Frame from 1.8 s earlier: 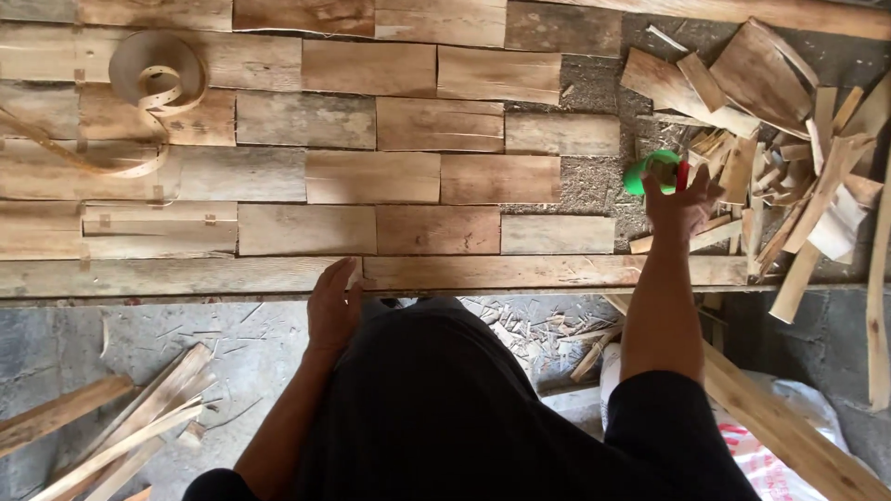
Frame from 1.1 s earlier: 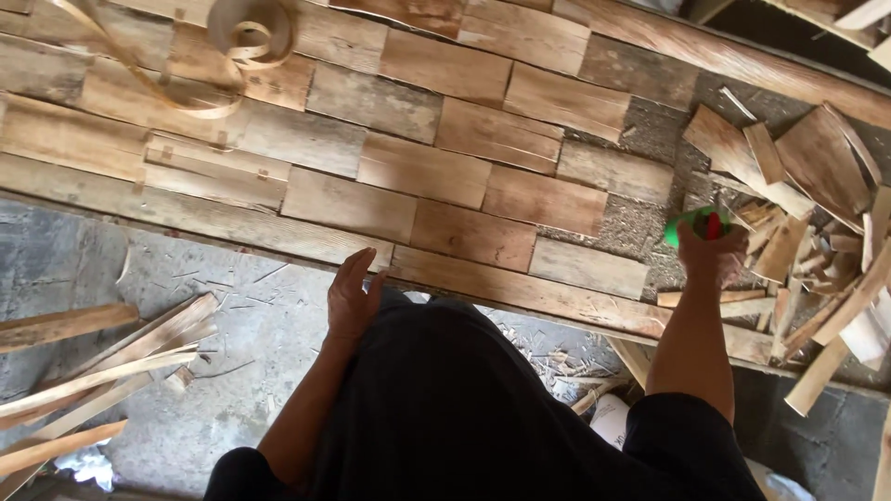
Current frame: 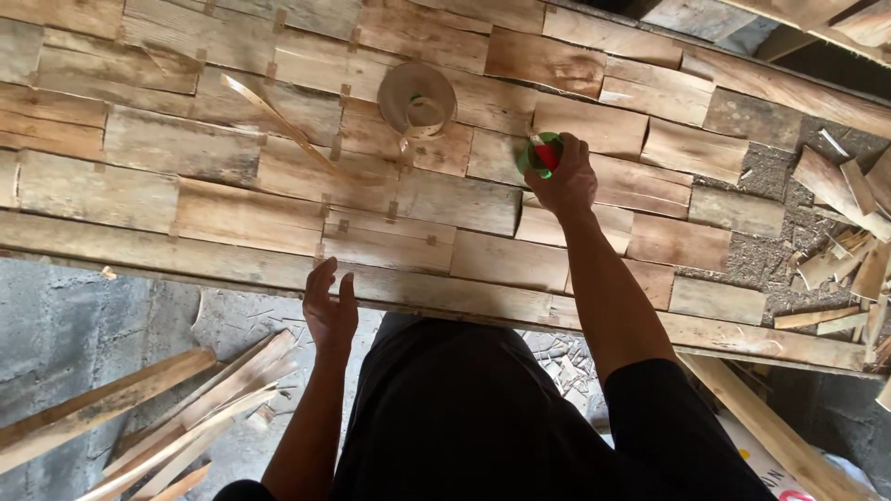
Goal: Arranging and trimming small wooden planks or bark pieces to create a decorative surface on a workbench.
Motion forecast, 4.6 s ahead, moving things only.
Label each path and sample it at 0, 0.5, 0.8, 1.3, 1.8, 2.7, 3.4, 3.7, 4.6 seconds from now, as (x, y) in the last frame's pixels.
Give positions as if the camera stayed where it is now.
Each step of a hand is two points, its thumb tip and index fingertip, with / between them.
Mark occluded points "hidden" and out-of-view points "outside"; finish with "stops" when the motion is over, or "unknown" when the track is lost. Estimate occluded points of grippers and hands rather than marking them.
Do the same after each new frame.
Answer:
red utility knife: (544, 152) (542, 155) (536, 211) (492, 282) (473, 272) (433, 236) (434, 242) (428, 240) (451, 238)
brown paper tape strip: (290, 129) (290, 129) (290, 129) (311, 137) (342, 157) (405, 173) (424, 187) (428, 183) (415, 180)
left hand: (349, 274)/(336, 261) (323, 244)/(312, 233) (255, 150)/(248, 144) (258, 98)/(260, 79) (276, 141)/(270, 145) (398, 221)/(406, 205) (406, 245)/(420, 220) (401, 245)/(419, 223) (391, 217)/(397, 208)
right hand: (526, 172)/(559, 135) (515, 174)/(576, 122) (517, 214)/(561, 176) (488, 286)/(509, 257) (466, 271)/(483, 249) (441, 247)/(435, 227) (445, 251)/(441, 236) (448, 253)/(442, 243) (462, 251)/(463, 242)

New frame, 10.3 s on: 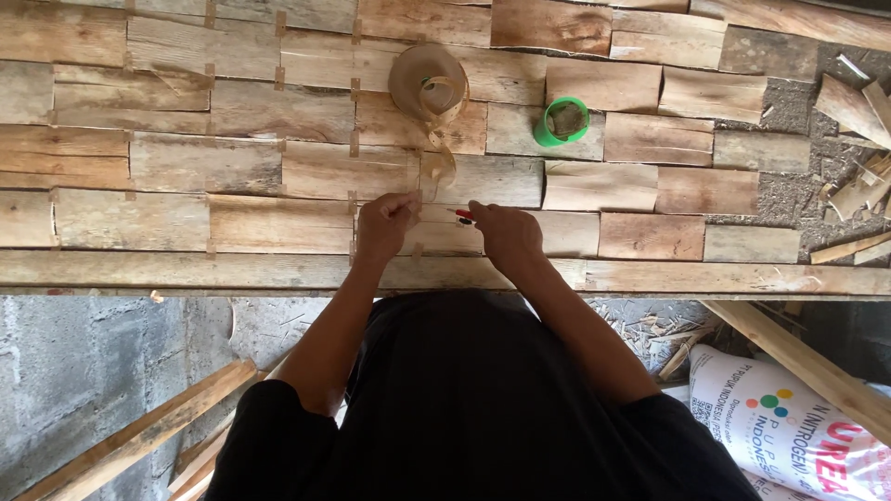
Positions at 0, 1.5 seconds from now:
left hand: (412, 206)/(414, 196) (423, 228)/(429, 199)
right hand: (479, 224)/(474, 209) (468, 227)/(451, 206)

